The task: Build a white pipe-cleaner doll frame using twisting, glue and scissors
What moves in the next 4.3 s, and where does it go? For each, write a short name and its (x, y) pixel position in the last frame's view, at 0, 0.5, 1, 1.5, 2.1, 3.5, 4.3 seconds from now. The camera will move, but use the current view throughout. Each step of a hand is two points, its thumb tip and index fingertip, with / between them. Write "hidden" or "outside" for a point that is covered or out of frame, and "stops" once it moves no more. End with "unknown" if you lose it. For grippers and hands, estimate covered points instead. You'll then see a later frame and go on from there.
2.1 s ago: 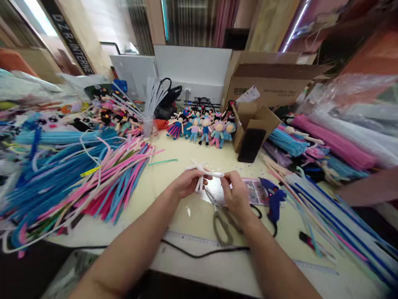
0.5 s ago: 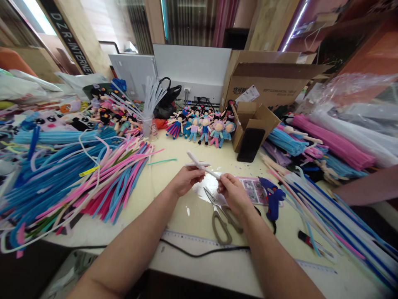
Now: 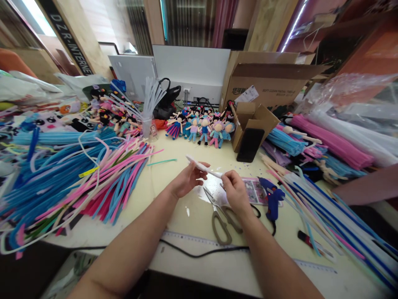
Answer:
white pipe-cleaner doll frame: (203, 168) (200, 167) (200, 166) (208, 162) (200, 170) stops
left hand: (197, 161)/(208, 166) (202, 170)/(204, 165) (201, 171)/(205, 164) (215, 179)/(217, 184) (212, 172)/(211, 182) (212, 174)/(215, 178) (214, 177)/(213, 178)

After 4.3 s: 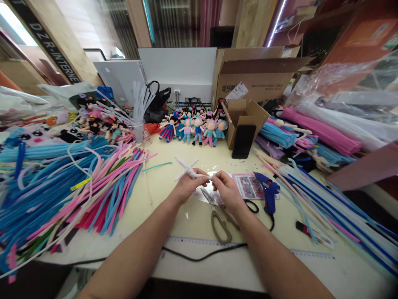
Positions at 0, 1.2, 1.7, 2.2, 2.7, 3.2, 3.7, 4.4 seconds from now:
white pipe-cleaner doll frame: (192, 173) (190, 178) (191, 183) (191, 173) (191, 174) (185, 172) (174, 167) (184, 170)
left hand: (209, 178)/(208, 179) (215, 183)/(210, 184) (219, 189)/(212, 187) (212, 177)/(207, 178) (210, 178)/(207, 180) (206, 175)/(204, 177) (199, 169)/(195, 170) (204, 175)/(201, 174)
right hand: (213, 177)/(215, 183) (221, 186)/(218, 192) (228, 183)/(221, 181) (217, 180)/(214, 184) (216, 184)/(213, 185) (220, 180)/(220, 184) (222, 189)/(224, 193) (260, 189)/(263, 187)

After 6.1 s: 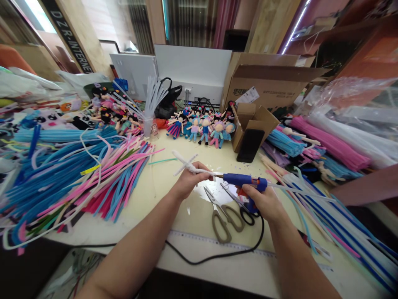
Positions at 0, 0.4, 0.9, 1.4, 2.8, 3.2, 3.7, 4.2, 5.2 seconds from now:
blue hot glue gun: (246, 183) (246, 183) (247, 184) (248, 183) (247, 182) (247, 183) (247, 183) (251, 180) (267, 193)
right hand: (241, 186)/(238, 189) (240, 187)/(237, 188) (240, 187)/(238, 189) (242, 185)/(238, 189) (242, 184)/(239, 190) (242, 184)/(241, 192) (242, 184)/(242, 194) (247, 181)/(244, 186) (236, 197)/(235, 196)

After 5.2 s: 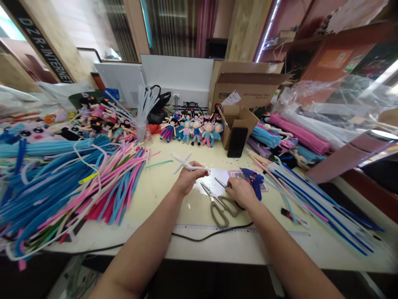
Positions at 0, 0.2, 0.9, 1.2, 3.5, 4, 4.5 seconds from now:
right hand: (229, 188)/(228, 187) (229, 186)/(226, 185) (220, 178)/(216, 181) (219, 177)/(216, 180) unknown

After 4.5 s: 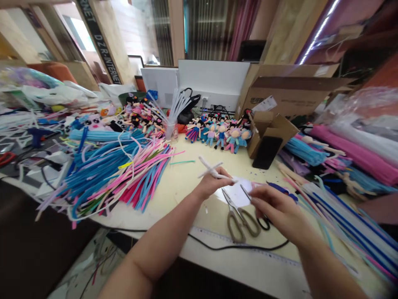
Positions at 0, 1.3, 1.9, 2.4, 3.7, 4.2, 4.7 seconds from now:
white pipe-cleaner doll frame: (215, 174) (220, 178) (220, 175) (220, 176) (215, 175) (221, 183) (211, 179)
left hand: (234, 182)/(230, 180) (239, 189)/(235, 188) (235, 184)/(232, 183) (236, 185)/(231, 184) (233, 181)/(230, 179) (238, 187)/(236, 180) (230, 175)/(227, 181)
right hand: (251, 195)/(249, 190) (242, 186)/(244, 187) (242, 187)/(239, 183) (242, 185)/(239, 184) (244, 184)/(245, 182) (243, 184)/(243, 186) (235, 198)/(236, 189)

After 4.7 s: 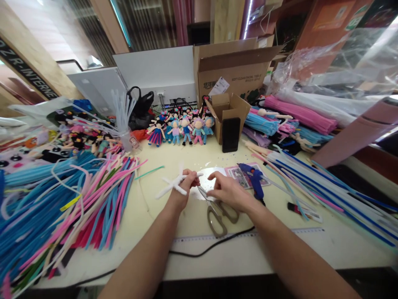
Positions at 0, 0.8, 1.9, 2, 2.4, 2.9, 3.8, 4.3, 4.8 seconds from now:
white pipe-cleaner doll frame: (177, 184) (160, 179) (155, 174) (155, 173) (159, 173) (162, 172) stops
large olive-handled scissors: (216, 211) (207, 205) (207, 183) (207, 184) (205, 185) stops
left hand: (196, 173)/(195, 180) (177, 166)/(179, 168) (174, 168)/(174, 174) (175, 169)/(175, 174) (179, 171)/(176, 178) (181, 172)/(178, 179) stops
right hand: (207, 194)/(207, 183) (215, 214)/(212, 205) (208, 194)/(204, 177) (209, 194)/(204, 177) (210, 191)/(203, 179) (211, 189)/(204, 181) (207, 193)/(206, 186) (208, 194)/(205, 185) (205, 194)/(205, 190)

